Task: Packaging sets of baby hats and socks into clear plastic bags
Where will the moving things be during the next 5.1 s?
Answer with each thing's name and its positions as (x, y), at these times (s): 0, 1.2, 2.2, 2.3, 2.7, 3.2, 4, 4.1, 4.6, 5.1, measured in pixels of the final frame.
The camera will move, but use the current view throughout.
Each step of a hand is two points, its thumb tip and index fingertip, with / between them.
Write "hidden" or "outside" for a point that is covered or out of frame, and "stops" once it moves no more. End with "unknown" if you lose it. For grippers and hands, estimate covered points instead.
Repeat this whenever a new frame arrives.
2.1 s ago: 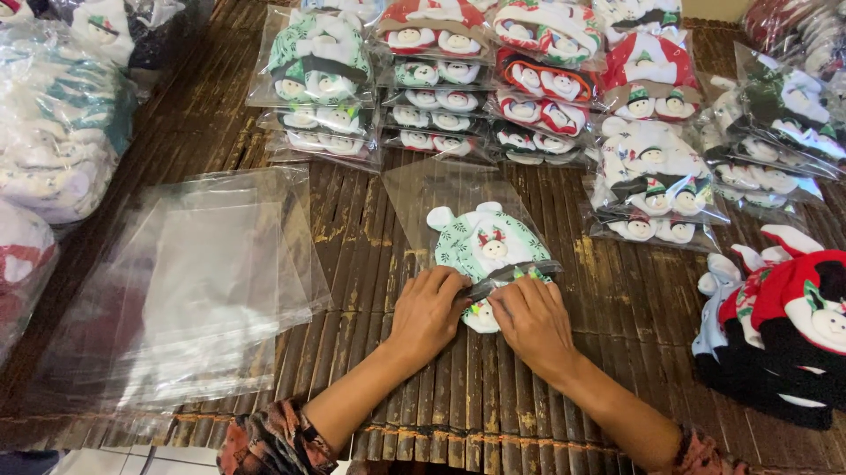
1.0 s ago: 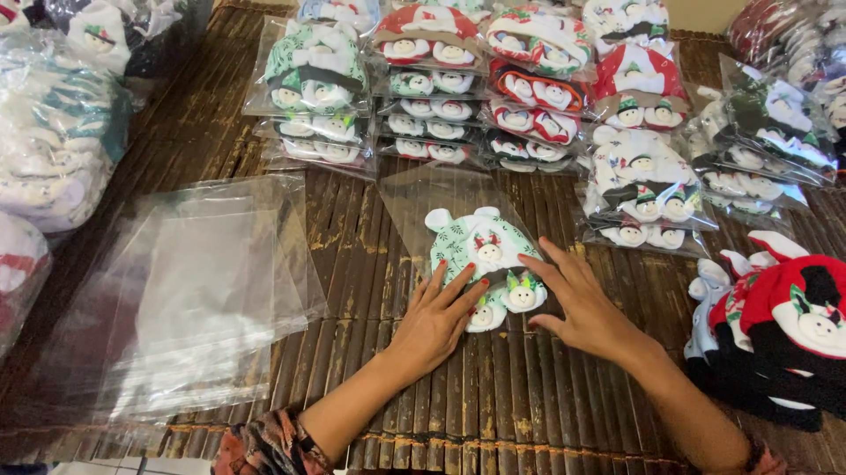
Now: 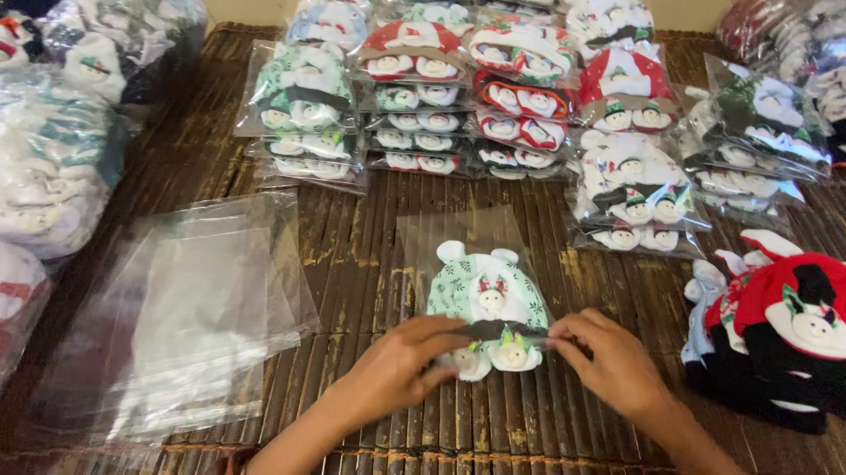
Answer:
green patterned baby hat and socks set: (486, 303) (474, 269) (459, 249) (459, 249) (466, 247) (469, 251) (483, 249) (479, 249) (489, 238) (639, 150)
clear plastic bag: (473, 277) (469, 261) (466, 269) (466, 269) (473, 268) (474, 267) (483, 250) (479, 249) (489, 238) (640, 150)
left hand: (459, 364)/(468, 343) (489, 335)/(506, 299) (409, 304)/(396, 270) (413, 306)/(393, 265) (410, 303)/(396, 264) (428, 310)/(427, 308) (429, 292)/(427, 296) (421, 275)/(420, 282) (438, 269)/(424, 245) (566, 184)/(578, 161)
right hand: (555, 346)/(553, 345) (500, 342)/(494, 298) (549, 291)/(545, 294) (553, 268)/(548, 272) (545, 278)/(546, 289) (539, 274)/(538, 280) (554, 280)/(548, 293) (547, 265)/(545, 283) (546, 256)/(529, 237) (695, 210)/(685, 171)

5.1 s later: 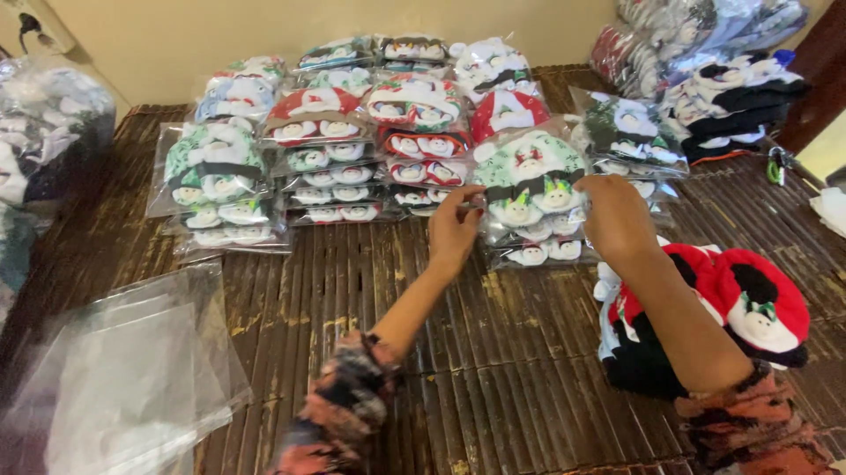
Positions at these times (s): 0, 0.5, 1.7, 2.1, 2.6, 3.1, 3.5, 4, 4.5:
red baby hat with white ears and black brim: (654, 297) (654, 297) (665, 199) (437, 317) (434, 322) (443, 318) (443, 318) (437, 320) (425, 304)
red baby sock with white face: (681, 277) (681, 277) hidden (397, 341) (402, 333) (398, 328) (402, 331) (472, 279) (436, 285)
red baby sock with white face: (759, 303) (759, 303) hidden (452, 313) (456, 319) (520, 299) (504, 299) stops
left hand: (480, 212)/(485, 190) (490, 214)/(498, 191) (394, 303)/(404, 290) (386, 313)/(392, 306) (411, 337)/(395, 307) (398, 317)/(392, 291) (395, 322)/(388, 285) (433, 372)/(425, 333) (422, 348)/(419, 328)
right hand: (593, 219)/(577, 187) (693, 273)/(687, 246) (697, 207)/(693, 167) (430, 369)/(418, 338) (468, 314)/(474, 293) (534, 288)/(531, 267) (428, 372)/(424, 324) (506, 272)/(499, 276) (461, 311)/(457, 290)

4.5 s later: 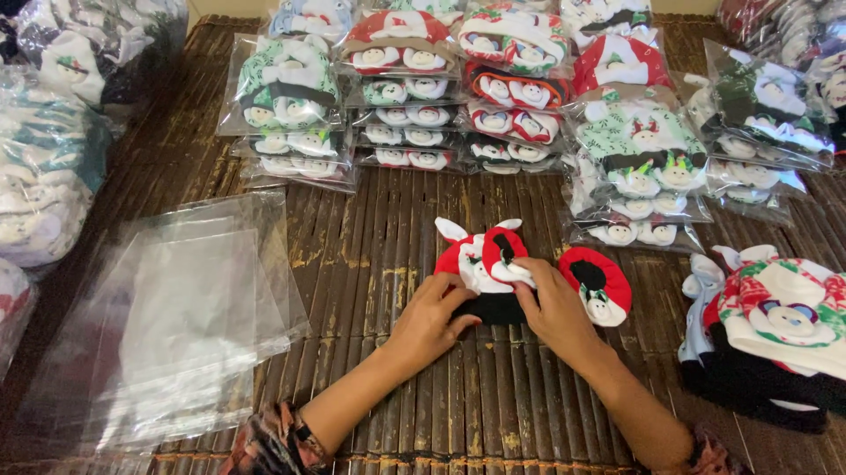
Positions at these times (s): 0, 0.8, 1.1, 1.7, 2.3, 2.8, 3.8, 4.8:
red baby sock with white face: (508, 257) (472, 314) (468, 325) (478, 325) (475, 327) (462, 329) (465, 330) (479, 335)
left hand: (472, 318)/(473, 297) (455, 294)/(461, 284) (463, 286)/(470, 271) (464, 307)/(486, 275) (457, 301)/(472, 277) (459, 299)/(467, 276) (459, 293)/(461, 275) (494, 300)/(496, 297)
right hand: (518, 287)/(517, 265) (487, 347)/(478, 322) (485, 352)/(475, 328) (485, 348)/(477, 316) (496, 347)/(497, 316) (487, 351)/(482, 330) (488, 356)/(473, 335) (599, 297)/(596, 278)

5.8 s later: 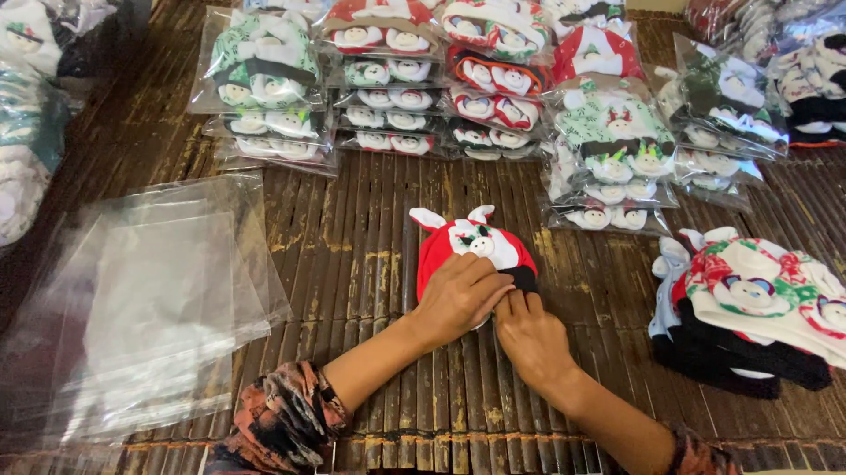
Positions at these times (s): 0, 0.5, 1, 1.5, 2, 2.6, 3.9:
red baby sock with white face: (527, 288) (506, 304) (507, 303) (513, 304) (512, 303) (508, 305) hidden
left hand: (504, 285)/(504, 278) (480, 293)/(500, 264) (486, 291)/(499, 265) (480, 299)/(501, 267) (478, 300)/(503, 274) (461, 289)/(468, 275) (440, 301)/(448, 299)
right hand: (517, 312)/(513, 293) (520, 331)/(524, 290) (528, 315)/(519, 286) (532, 300)/(528, 294) (533, 298)/(536, 293) (512, 292)/(513, 291) (478, 303)/(477, 295)

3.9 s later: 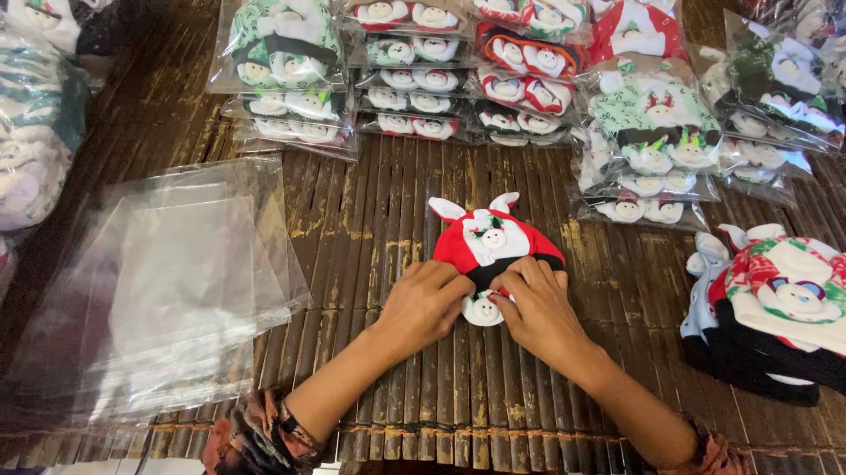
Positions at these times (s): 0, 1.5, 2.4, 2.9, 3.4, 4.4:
red baby hat with white ears and black brim: (498, 251) (493, 252) (488, 259) (489, 256) (489, 256) (487, 268)
clear plastic bag: (182, 280) (182, 280) (173, 293) (332, 263) (434, 192) (468, 201)
left hand: (458, 295)/(466, 293) (460, 292)/(473, 276) (215, 287)/(214, 286) (366, 237)/(358, 232) (470, 294)/(471, 229) (451, 230)/(466, 224)
right hand: (496, 298)/(495, 290) (555, 272)/(547, 266) (551, 280)/(548, 266) (520, 292)/(512, 267) (503, 229)/(504, 245) (508, 261)/(522, 257)

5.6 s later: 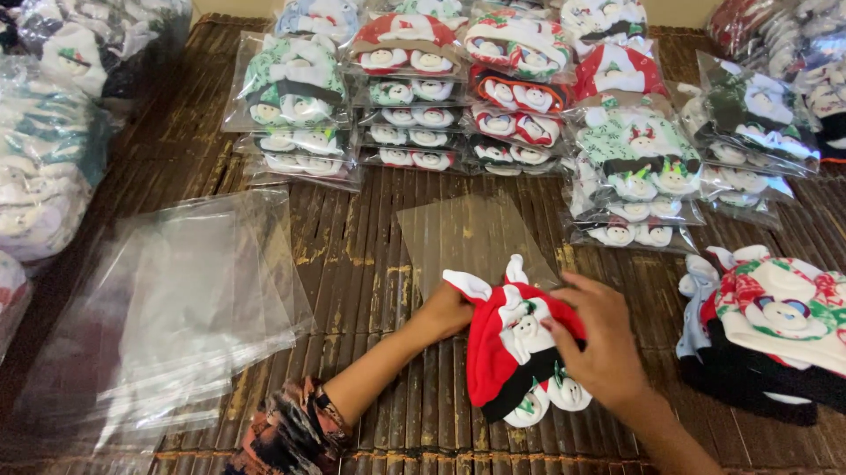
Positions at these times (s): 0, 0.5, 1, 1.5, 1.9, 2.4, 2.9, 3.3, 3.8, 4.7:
red baby hat with white ears and black brim: (524, 343) (520, 348) (526, 351) (527, 347) (527, 347) (527, 347) (524, 343) (520, 345) (519, 338) (505, 308)
red baby sock with white face: (526, 404) (521, 408) (522, 409) (523, 404) (523, 404) (523, 404) (509, 408) (512, 400) (511, 394) (487, 362)
red baby sock with white face: (570, 389) (570, 389) (570, 389) (570, 389) (570, 389) (570, 389) (561, 393) (556, 396) (560, 381) (527, 359)
clear plastic bag: (473, 251) (448, 248) (452, 247) (446, 247) (460, 246) (475, 242) (483, 243) (475, 241) (475, 236) (466, 242)
left hand: (476, 310)/(486, 298) (477, 283)/(494, 272) (507, 297)/(519, 281) (507, 294)/(529, 279) (499, 302)/(517, 288) (488, 304)/(496, 296) (459, 318)/(466, 296) (468, 327)/(475, 311) (471, 320)/(486, 279) (482, 356)/(485, 285)
right hand: (541, 330)/(547, 299) (494, 352)/(488, 306) (487, 349)/(486, 333) (517, 285)/(529, 265) (538, 274)/(544, 265) (563, 302)/(570, 296) (481, 403)/(486, 333) (468, 337)/(466, 312) (573, 341)/(581, 317) (550, 330)/(554, 302)

